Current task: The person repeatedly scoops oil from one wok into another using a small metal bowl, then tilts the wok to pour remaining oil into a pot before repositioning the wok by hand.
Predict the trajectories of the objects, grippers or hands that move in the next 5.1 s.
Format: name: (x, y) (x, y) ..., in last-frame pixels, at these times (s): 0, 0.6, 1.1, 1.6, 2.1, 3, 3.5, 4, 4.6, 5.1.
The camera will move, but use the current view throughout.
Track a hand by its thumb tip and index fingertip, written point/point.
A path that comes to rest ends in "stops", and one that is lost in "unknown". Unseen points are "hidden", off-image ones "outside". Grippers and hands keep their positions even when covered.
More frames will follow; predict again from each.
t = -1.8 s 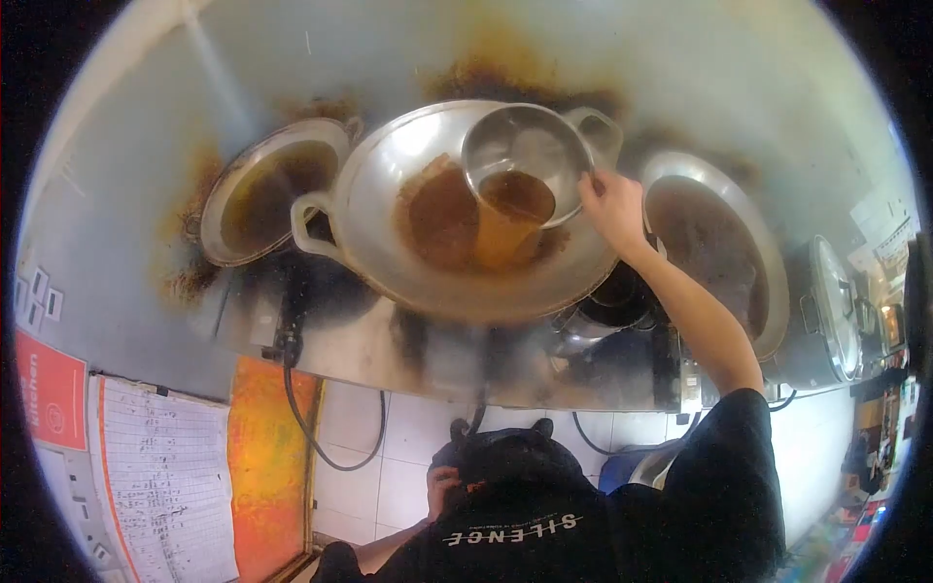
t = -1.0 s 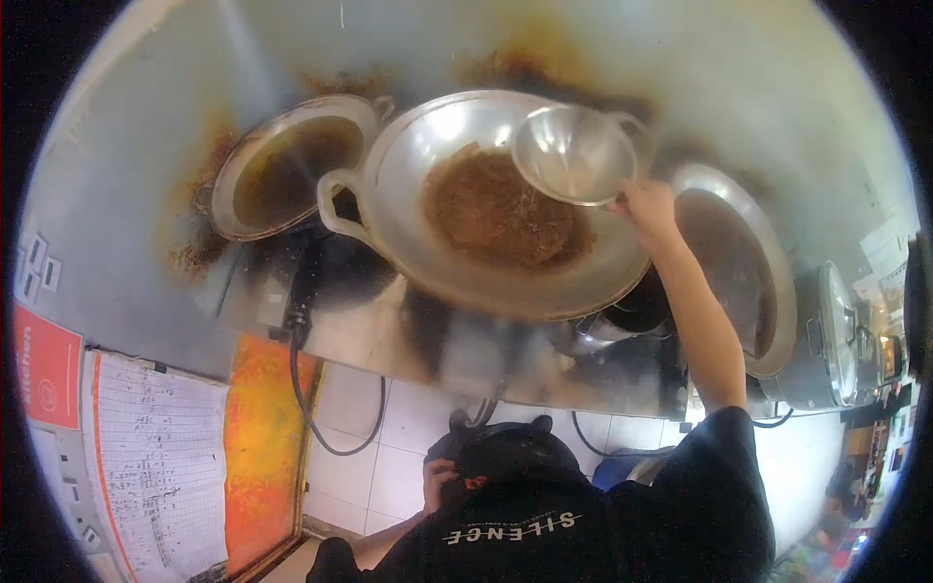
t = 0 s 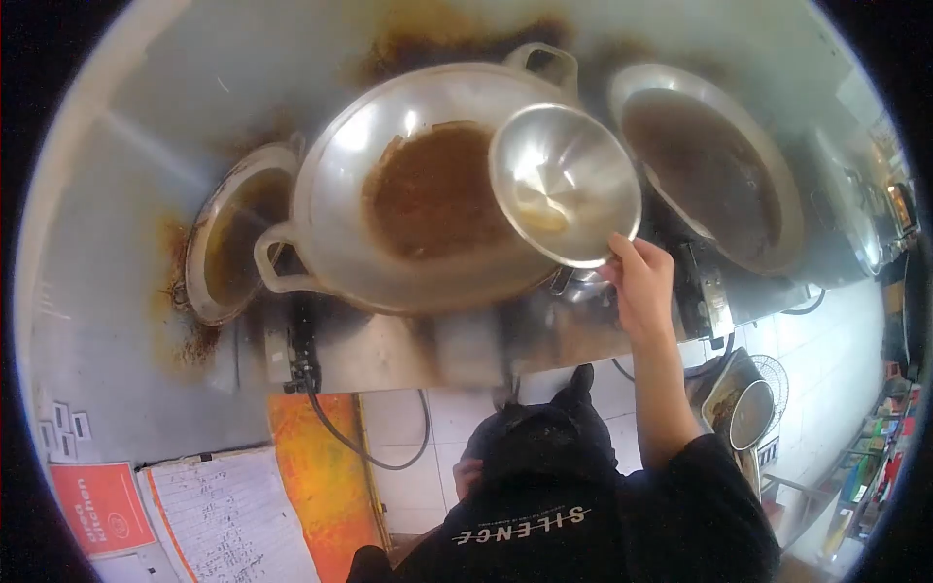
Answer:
small steel bowl: (564, 185) (640, 354) (655, 323) (624, 333) (421, 387) (386, 358) stops
black two-handled pot: (586, 277) (586, 277) (586, 277) (586, 277) (586, 277) (586, 277) (661, 254) (675, 288) (679, 320) (657, 310)
small mesh strainer: hidden (612, 216) (612, 216) (612, 216) (612, 216) (612, 216) (616, 224) (661, 275) (709, 322) (734, 315)
left hand: (482, 477)/(477, 473) (495, 488)/(491, 482) (522, 424)/(527, 431) (642, 407)/(638, 411) (575, 475)/(568, 480) (462, 490)/(461, 489) (482, 457)/(482, 453) (504, 494)/(506, 494) (654, 399)/(651, 406) (699, 403)/(705, 404)
right hand: (618, 238)/(604, 242) (663, 395)/(652, 400) (671, 362)/(661, 365) (658, 370)/(650, 379) (475, 403)/(482, 409) (677, 312)/(677, 310) (664, 263)/(659, 262) (687, 312)/(680, 312) (729, 338)/(721, 337) (719, 346)/(717, 344)

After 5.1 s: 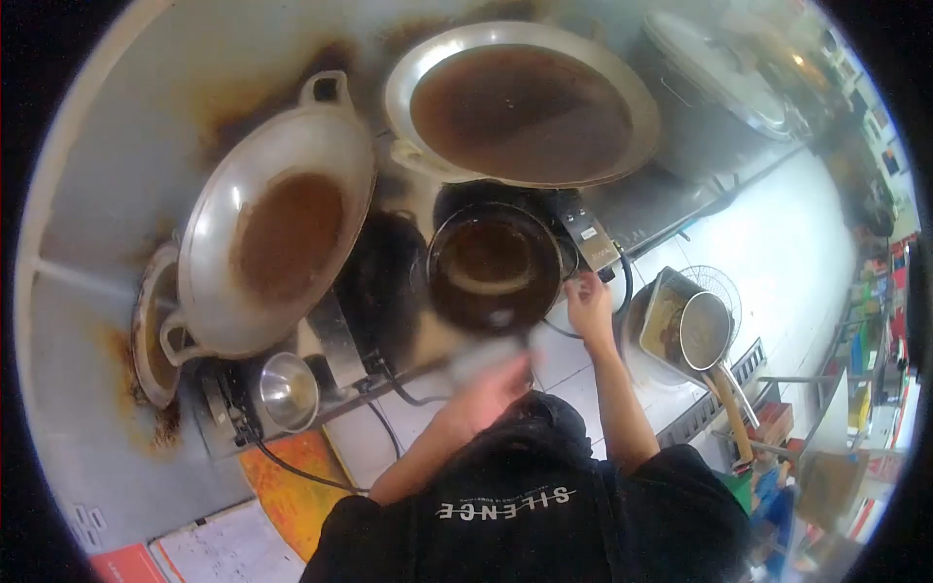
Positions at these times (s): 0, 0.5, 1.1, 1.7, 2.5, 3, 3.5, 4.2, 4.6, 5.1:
black two-handled pot: (493, 270) (493, 270) (493, 270) (493, 270) (493, 270) (493, 270) (496, 268) (554, 296) (686, 276) (726, 159)
small mesh strainer: (487, 257) (487, 257) (504, 258) (534, 266) (746, 314) (737, 322) (711, 337) (711, 337) hidden hidden
left hand: (518, 356)/(530, 356) (485, 400)/(497, 402) (462, 395)/(468, 393) (468, 395)/(474, 392) (501, 406)/(499, 406) (485, 385)/(484, 384) (404, 289)/(400, 290) (451, 312)/(456, 318) (556, 278)/(573, 294) (642, 147)/(666, 160)
right hand: (570, 282)/(572, 280) (565, 372)/(563, 354) (606, 375)/(607, 350) (588, 386)/(583, 391) (715, 389)/(708, 382) (700, 341)/(705, 343) (584, 253)/(573, 264) (653, 275)/(642, 285) (775, 239)/(765, 258) (767, 115)/(768, 128)

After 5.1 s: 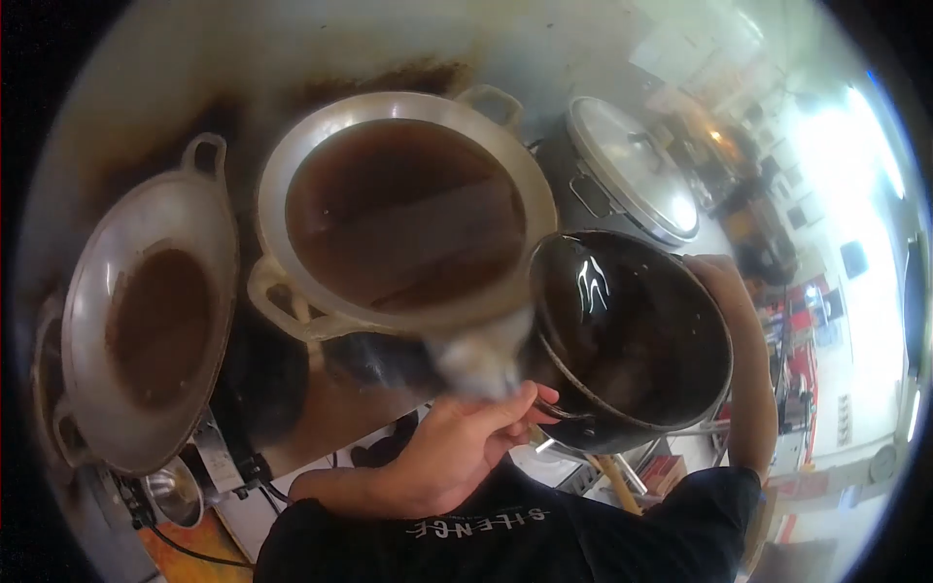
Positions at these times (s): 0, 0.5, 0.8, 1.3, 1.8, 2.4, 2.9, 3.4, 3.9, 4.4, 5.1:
black two-handled pot: (627, 335) (610, 279) (602, 273) (597, 278) (599, 284) (599, 289) (596, 291) (603, 290) (607, 288) (628, 325) (447, 479)
left hand: (524, 386)/(551, 397) (536, 323)/(566, 334) (534, 323)/(564, 331) (518, 316)/(551, 328) (517, 321)/(551, 334) (514, 327)/(547, 337) (509, 338)/(542, 346) (513, 339)/(545, 347) (521, 344)/(549, 349) (571, 371)/(581, 384) (361, 520)/(374, 525)
right hand: (688, 267)/(685, 276) (655, 232)/(645, 223) (638, 212)/(633, 209) (631, 209)/(635, 218) (630, 214)/(636, 224) (626, 221)/(636, 229) (624, 218)/(634, 225) (629, 218)/(642, 223) (635, 212)/(650, 218) (684, 276)/(679, 295) (539, 427)/(533, 441)

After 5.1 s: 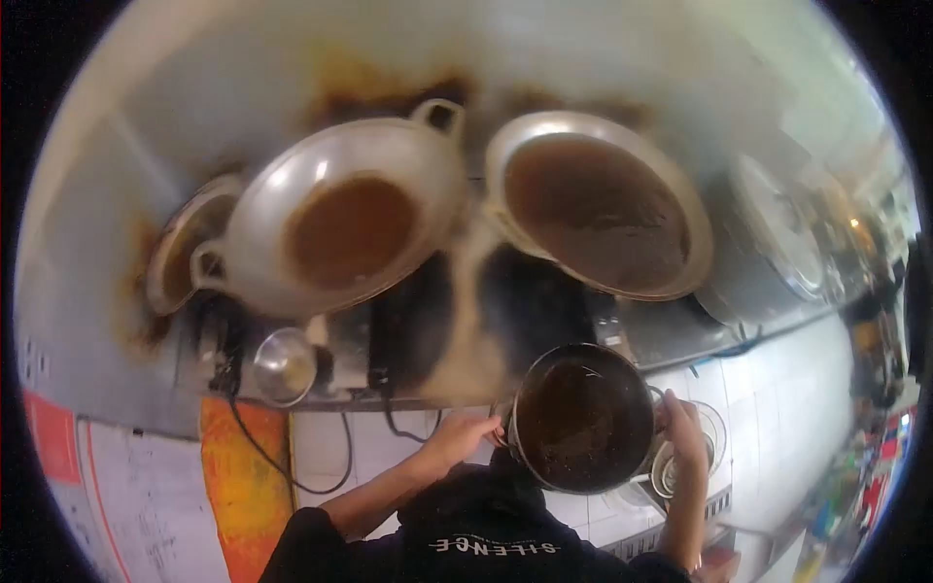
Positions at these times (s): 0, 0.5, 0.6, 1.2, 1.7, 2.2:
black two-handled pot: (582, 418) (487, 352) (476, 341) (463, 334) stops
left hand: (496, 421)/(501, 434) (412, 362)/(408, 371) (405, 350)/(401, 360) (188, 272)/(196, 279) (186, 270)/(187, 269) (186, 263)/(194, 261)
right hand: (672, 393)/(660, 411) (556, 350)/(556, 358) (550, 342)/(550, 349) (558, 387)/(561, 386) (448, 357)/(461, 349) (343, 110)/(364, 104)

